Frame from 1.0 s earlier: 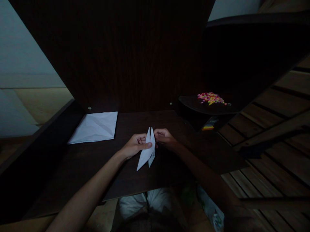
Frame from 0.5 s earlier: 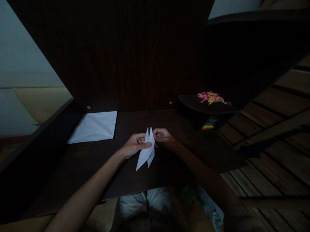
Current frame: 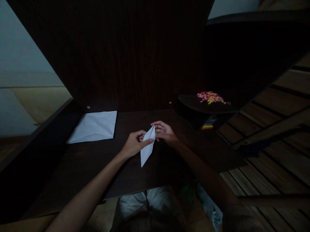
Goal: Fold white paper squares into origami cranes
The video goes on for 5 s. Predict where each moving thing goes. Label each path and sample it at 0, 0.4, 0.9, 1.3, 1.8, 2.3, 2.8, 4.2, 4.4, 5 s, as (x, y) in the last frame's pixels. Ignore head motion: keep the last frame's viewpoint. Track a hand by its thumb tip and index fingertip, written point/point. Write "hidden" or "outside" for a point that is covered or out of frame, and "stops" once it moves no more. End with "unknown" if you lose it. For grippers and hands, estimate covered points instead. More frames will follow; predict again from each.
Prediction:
left hand: (154, 141)/(151, 139) (154, 140)/(151, 138) (152, 138)/(149, 136) (150, 136)/(147, 135) (151, 136)/(148, 135) (147, 132)/(146, 134) (149, 133)/(147, 135) (147, 134)/(147, 134) (147, 134)/(146, 132) (150, 136)/(148, 135)
right hand: (154, 136)/(152, 125) (155, 136)/(157, 129) (154, 135)/(154, 134) (154, 134)/(151, 132) (151, 134)/(151, 132) (151, 133)/(150, 133) (149, 135)/(150, 137) (150, 136)/(150, 137) (152, 132)/(152, 135) (152, 130)/(153, 133)

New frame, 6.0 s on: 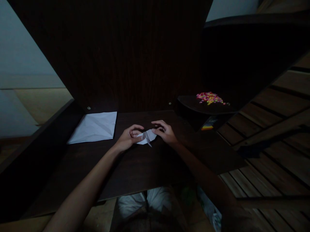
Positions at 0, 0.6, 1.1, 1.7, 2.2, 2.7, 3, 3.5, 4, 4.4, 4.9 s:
white origami crane: (147, 137) (147, 146) (148, 149) (147, 145) (148, 144) (148, 143) (148, 145) (148, 146) (149, 147) (148, 148) (147, 145)
left hand: (145, 139)/(142, 130) (146, 145)/(144, 142) (148, 151)/(145, 154) (147, 146)/(143, 150) (145, 145)/(143, 149) (145, 145)/(142, 149) (144, 146)/(141, 149) (143, 147)/(140, 150) stops
right hand: (152, 130)/(151, 126) (148, 149)/(150, 147) (148, 150)/(151, 151) (149, 145)/(152, 147) (150, 143)/(153, 145) (152, 143)/(154, 145) (153, 144)/(154, 146) (155, 145)/(155, 146) (156, 146)/(156, 147) (156, 146)/(156, 147) (154, 144)/(155, 145)

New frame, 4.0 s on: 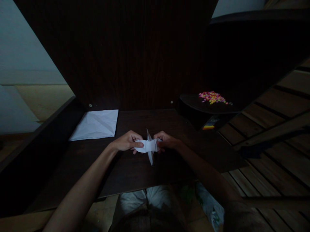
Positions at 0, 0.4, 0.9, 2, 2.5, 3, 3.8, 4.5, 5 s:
white origami crane: (150, 146) (150, 146) (149, 144) (146, 140) (146, 139) (147, 126) (149, 129) stops
left hand: (145, 147)/(141, 150) (144, 147)/(141, 150) (144, 146)/(140, 148) (143, 145)/(139, 147) (143, 143)/(137, 146) (139, 127)/(138, 126) (146, 128)/(145, 134) (143, 127)/(141, 136) (140, 127)/(141, 138)
right hand: (158, 144)/(157, 146) (158, 145)/(158, 146) (156, 143)/(157, 144) (151, 138)/(153, 139) (152, 138)/(155, 139) (154, 126)/(155, 126) (151, 124)/(154, 131) (152, 125)/(155, 132) (154, 124)/(155, 135)

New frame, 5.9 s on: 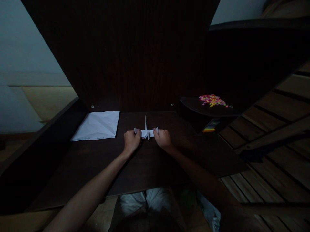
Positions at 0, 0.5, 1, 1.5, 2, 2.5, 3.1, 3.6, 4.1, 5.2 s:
left hand: (140, 130)/(142, 138) (139, 128)/(143, 138) (139, 130)/(143, 136) (144, 133)/(141, 130) (140, 128)/(137, 129) (142, 131)/(140, 124) (143, 134)/(141, 134) (143, 134)/(139, 137) (143, 136)/(142, 138) (142, 135)/(142, 137)
right hand: (154, 129)/(155, 135) (156, 126)/(156, 138) (158, 124)/(159, 136) (157, 125)/(159, 126) (155, 129)/(156, 129) (154, 129)/(154, 130) (152, 133)/(153, 134) (152, 134)/(154, 135) stops

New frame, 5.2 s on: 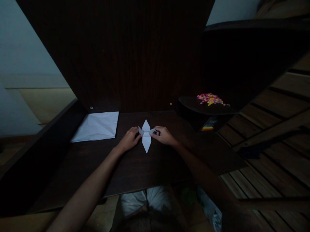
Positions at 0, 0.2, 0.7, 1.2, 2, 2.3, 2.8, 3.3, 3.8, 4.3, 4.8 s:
white origami crane: (146, 135) (146, 135) (157, 120) (167, 113) stops
left hand: (142, 135)/(142, 137) (142, 134)/(141, 136) (134, 130)/(137, 129) (135, 131)/(137, 130) (134, 130)/(137, 130) (134, 130)/(136, 129) (134, 130)/(136, 130) (134, 130)/(136, 129) (118, 126)/(111, 124) (117, 125)/(112, 127) (112, 120)/(112, 121)
right hand: (151, 135)/(154, 136) (151, 133)/(152, 134) (163, 120)/(163, 121) (172, 114)/(173, 115) (171, 116)/(174, 114) (171, 115)/(173, 114) (169, 114)/(170, 115) (169, 114)/(170, 116) (168, 114)/(171, 114) (156, 125)/(157, 128) (156, 125)/(156, 128)

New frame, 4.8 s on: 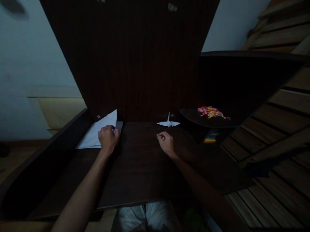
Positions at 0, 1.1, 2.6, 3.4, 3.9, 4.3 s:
white paper square: (99, 131) (149, 137) (155, 161) (146, 139) (146, 147) (149, 145)
left hand: (116, 128)/(116, 129) (133, 141)/(133, 134) (151, 159)/(153, 155) (143, 138)/(142, 136) (139, 138)/(142, 139) (148, 144)/(146, 138)
right hand: (158, 135)/(158, 138) (163, 133)/(163, 129) (164, 135)/(163, 131) (155, 140)/(155, 136) (161, 136)/(158, 137) (158, 135)/(162, 126)

